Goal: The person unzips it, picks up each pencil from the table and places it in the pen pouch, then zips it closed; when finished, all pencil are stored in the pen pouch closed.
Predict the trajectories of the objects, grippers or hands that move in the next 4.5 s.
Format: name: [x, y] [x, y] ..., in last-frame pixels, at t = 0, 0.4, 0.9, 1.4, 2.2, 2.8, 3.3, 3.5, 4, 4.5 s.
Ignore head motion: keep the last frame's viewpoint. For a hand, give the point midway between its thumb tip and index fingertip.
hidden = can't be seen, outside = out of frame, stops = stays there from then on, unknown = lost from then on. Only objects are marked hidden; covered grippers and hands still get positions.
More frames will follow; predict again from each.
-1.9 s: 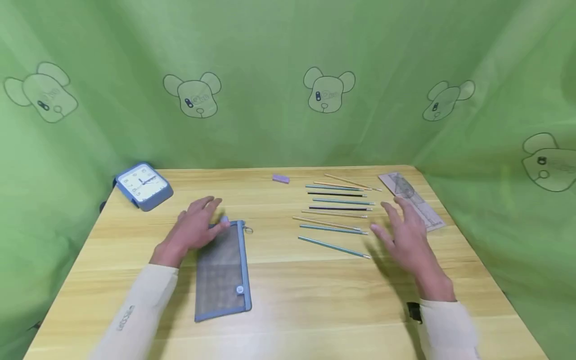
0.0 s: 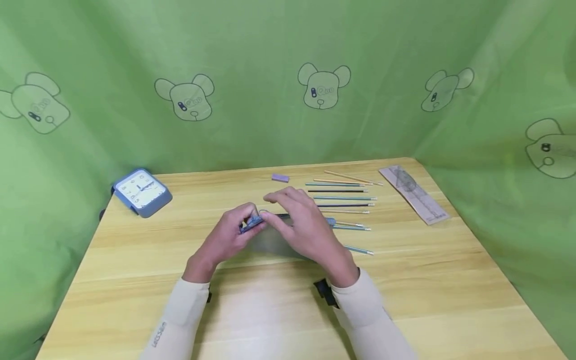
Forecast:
gray mesh pen pouch with blue zipper: [277, 240] [277, 241] [277, 242] [273, 228] [266, 228] [266, 225] [264, 220] [264, 217] [264, 225] [268, 230]
left hand: [274, 226] [275, 226] [275, 226] [272, 219] [270, 222] [266, 223] [252, 219] [241, 217] [237, 220] [259, 218]
right hand: [279, 208] [275, 212] [283, 212] [284, 211] [282, 215] [288, 214] [308, 209] [324, 204] [329, 202] [324, 202]

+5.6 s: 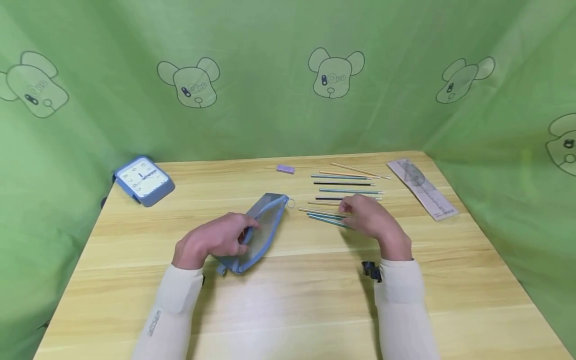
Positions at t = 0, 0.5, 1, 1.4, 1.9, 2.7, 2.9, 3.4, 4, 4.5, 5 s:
gray mesh pen pouch with blue zipper: [258, 233] [253, 229] [250, 225] [249, 218] [252, 219] [258, 220] [267, 223] [268, 221] [263, 218] [259, 218] [258, 218]
light blue pencil: [338, 224] [336, 224] [330, 233] [318, 235] [309, 223] [284, 229] [285, 227] [279, 224] hidden hidden hidden
light blue pencil: [337, 217] [337, 217] [337, 217] [337, 217] [337, 217] [337, 217] [337, 217] [337, 217] [337, 217] [337, 217] [343, 228]
left hand: [269, 236] [269, 234] [269, 230] [268, 223] [269, 217] [276, 214] [285, 217] [292, 218] [278, 212] [274, 213] [273, 213]
right hand: [354, 217] [356, 228] [352, 235] [336, 237] [323, 217] [296, 221] [297, 216] [294, 215] [304, 216] [349, 215] [362, 224]

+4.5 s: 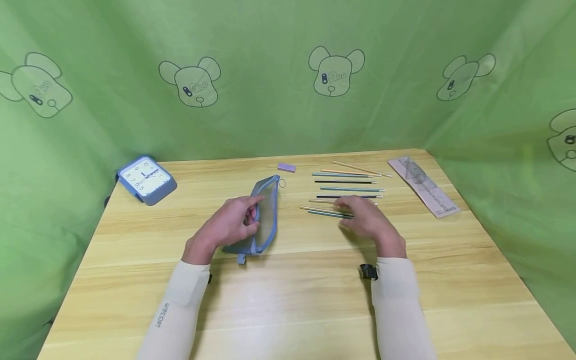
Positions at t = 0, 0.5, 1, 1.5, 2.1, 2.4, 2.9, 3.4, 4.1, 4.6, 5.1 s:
light blue pencil: [340, 216] [342, 224] [343, 225] [333, 243] [323, 246] [321, 247] [299, 238] [270, 240] [256, 232] [258, 235] hidden
right hand: [350, 213] [363, 222] [360, 223] [353, 235] [347, 240] [344, 241] [326, 228] [298, 229] [283, 214] [293, 215] [282, 235]

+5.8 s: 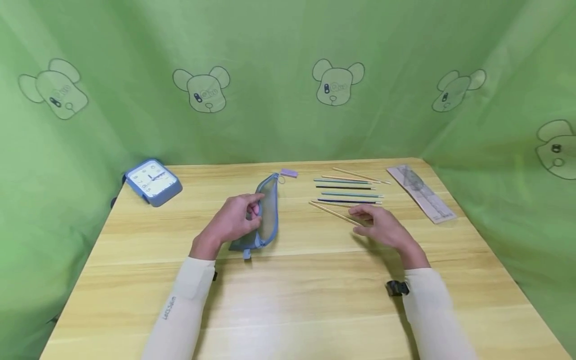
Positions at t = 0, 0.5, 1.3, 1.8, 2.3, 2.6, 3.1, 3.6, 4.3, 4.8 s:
yellow pencil: [340, 216] [337, 225] [330, 230] [329, 232] [313, 222] [301, 217] [280, 221] [279, 217] hidden hidden
left hand: [276, 207] [276, 207] [277, 208] [277, 207] [276, 207] [276, 207] [281, 208] [291, 211] [282, 205] [281, 206]
right hand: [363, 220] [358, 229] [347, 235] [346, 239] [332, 230] [319, 226] [297, 226] [295, 217] [313, 207] [358, 205]

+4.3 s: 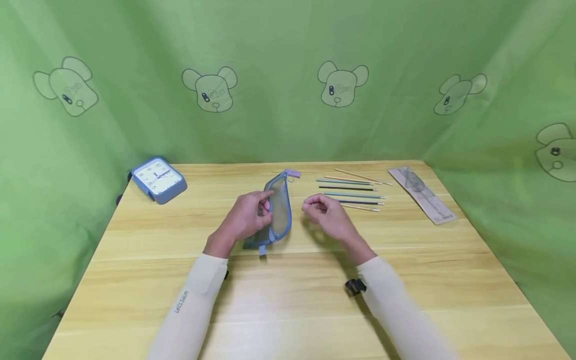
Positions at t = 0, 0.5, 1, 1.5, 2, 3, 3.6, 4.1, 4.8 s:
yellow pencil: [350, 207] [350, 207] [345, 209] [343, 222] [334, 229] [331, 234] [327, 224] [309, 221] [287, 217]
right hand: [317, 206] [361, 205] [363, 213] [357, 222] [350, 232] [348, 236] [343, 227] [324, 222] [299, 210]

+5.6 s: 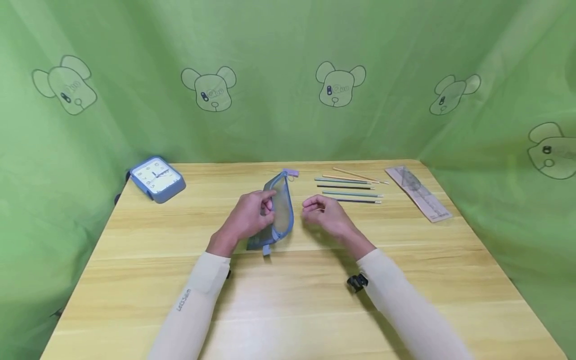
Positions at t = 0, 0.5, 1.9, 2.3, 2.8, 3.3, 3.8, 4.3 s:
dark navy pencil: [349, 201] [349, 201] [341, 214] [338, 217] [337, 218] [336, 221] [330, 217] [306, 217]
right hand: [317, 210] [359, 207] [355, 214] [352, 218] [352, 221] [351, 225] [346, 222] [323, 220]

